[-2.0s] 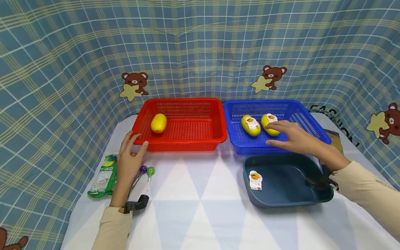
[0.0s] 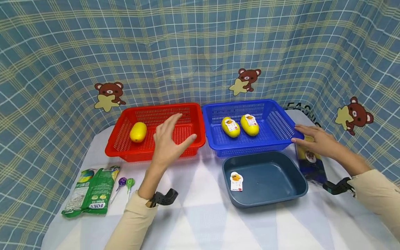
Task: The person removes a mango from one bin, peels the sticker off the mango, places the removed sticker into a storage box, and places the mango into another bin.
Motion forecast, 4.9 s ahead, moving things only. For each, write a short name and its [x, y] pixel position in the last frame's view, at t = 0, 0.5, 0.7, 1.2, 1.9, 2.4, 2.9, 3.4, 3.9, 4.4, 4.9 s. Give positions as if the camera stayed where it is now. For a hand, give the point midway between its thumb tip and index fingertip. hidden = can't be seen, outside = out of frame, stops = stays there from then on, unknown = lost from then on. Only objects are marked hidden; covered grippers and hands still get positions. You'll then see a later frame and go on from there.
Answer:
yellow mango: [231, 127] [231, 127] [231, 127] [231, 127] [231, 128] [235, 122] [229, 118] [219, 127] [209, 138] [200, 152] [194, 167]
white fruit sticker: [232, 125] [232, 125] [232, 125] [232, 125] [232, 125] [235, 119] [227, 116] [216, 124] [205, 137] [196, 152] [190, 168]
left hand: [186, 124] [225, 102] [230, 103] [232, 111] [230, 126] [234, 121] [229, 117] [219, 125] [209, 138] [200, 153] [194, 168]

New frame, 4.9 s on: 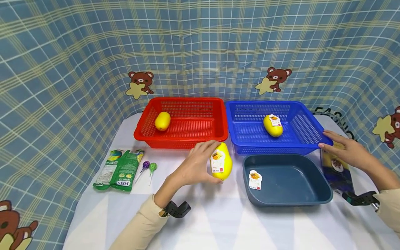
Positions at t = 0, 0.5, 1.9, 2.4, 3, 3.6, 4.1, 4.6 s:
yellow mango: [221, 161] [215, 174] [214, 179] stops
white fruit sticker: [217, 161] [212, 174] [212, 178] [213, 178] [212, 179] [231, 170] [270, 179] [270, 182]
left hand: [220, 162] [214, 174] [214, 180] stops
right hand: [321, 137] [322, 140] [241, 164] [218, 170] [214, 171] [238, 165] [272, 172] [269, 176]

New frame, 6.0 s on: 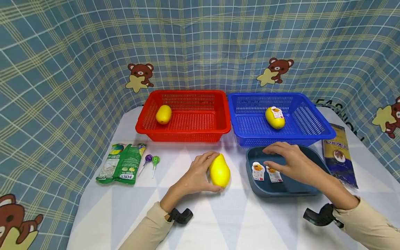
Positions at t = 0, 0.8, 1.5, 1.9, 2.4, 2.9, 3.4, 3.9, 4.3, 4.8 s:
yellow mango: [219, 172] [220, 171] [219, 172] [219, 171] [219, 171] [220, 172] [219, 171] [219, 172] [219, 171] [218, 160]
left hand: [219, 172] [219, 172] [219, 172] [219, 172] [219, 172] [207, 153] [161, 122] [141, 122] [141, 125] [142, 125]
right hand: [262, 159] [241, 161] [225, 168] [221, 170] [218, 171] [217, 171] [218, 172] [217, 172] [218, 170] [218, 161]

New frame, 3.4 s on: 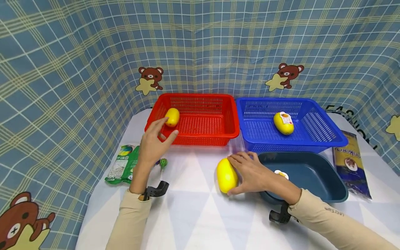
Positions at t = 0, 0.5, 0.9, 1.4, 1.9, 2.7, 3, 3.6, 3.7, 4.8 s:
yellow mango: [227, 176] [227, 176] [227, 175] [227, 164] [220, 142] [204, 108] [200, 103] [192, 110] [191, 111] [185, 118]
left hand: [171, 124] [151, 124] [151, 127] stops
right hand: [226, 176] [225, 176] [226, 175] [227, 165] [220, 143] [202, 108] [198, 102] [189, 109] [188, 111] [183, 117]

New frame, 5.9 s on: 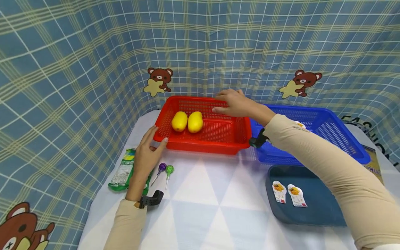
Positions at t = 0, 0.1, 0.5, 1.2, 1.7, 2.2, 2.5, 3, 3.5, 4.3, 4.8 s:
left hand: [159, 133] [160, 133] [160, 133] [160, 134] [160, 134] [161, 134] [161, 134] [161, 135] [161, 135] [161, 134] [170, 130]
right hand: [211, 105] [217, 106] [237, 117] [268, 128] [297, 136] [318, 144] [329, 145] [345, 148] [358, 151] [361, 152] [361, 153]

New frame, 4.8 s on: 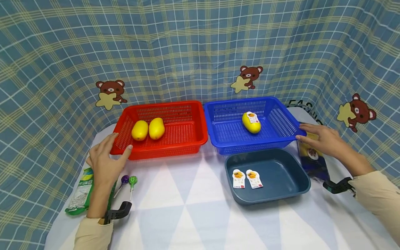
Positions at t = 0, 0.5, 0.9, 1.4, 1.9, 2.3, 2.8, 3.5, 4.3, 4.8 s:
left hand: [121, 140] [144, 134] [163, 128] [179, 122] [196, 116] [210, 111] [227, 104] [238, 100] [243, 111] [249, 122]

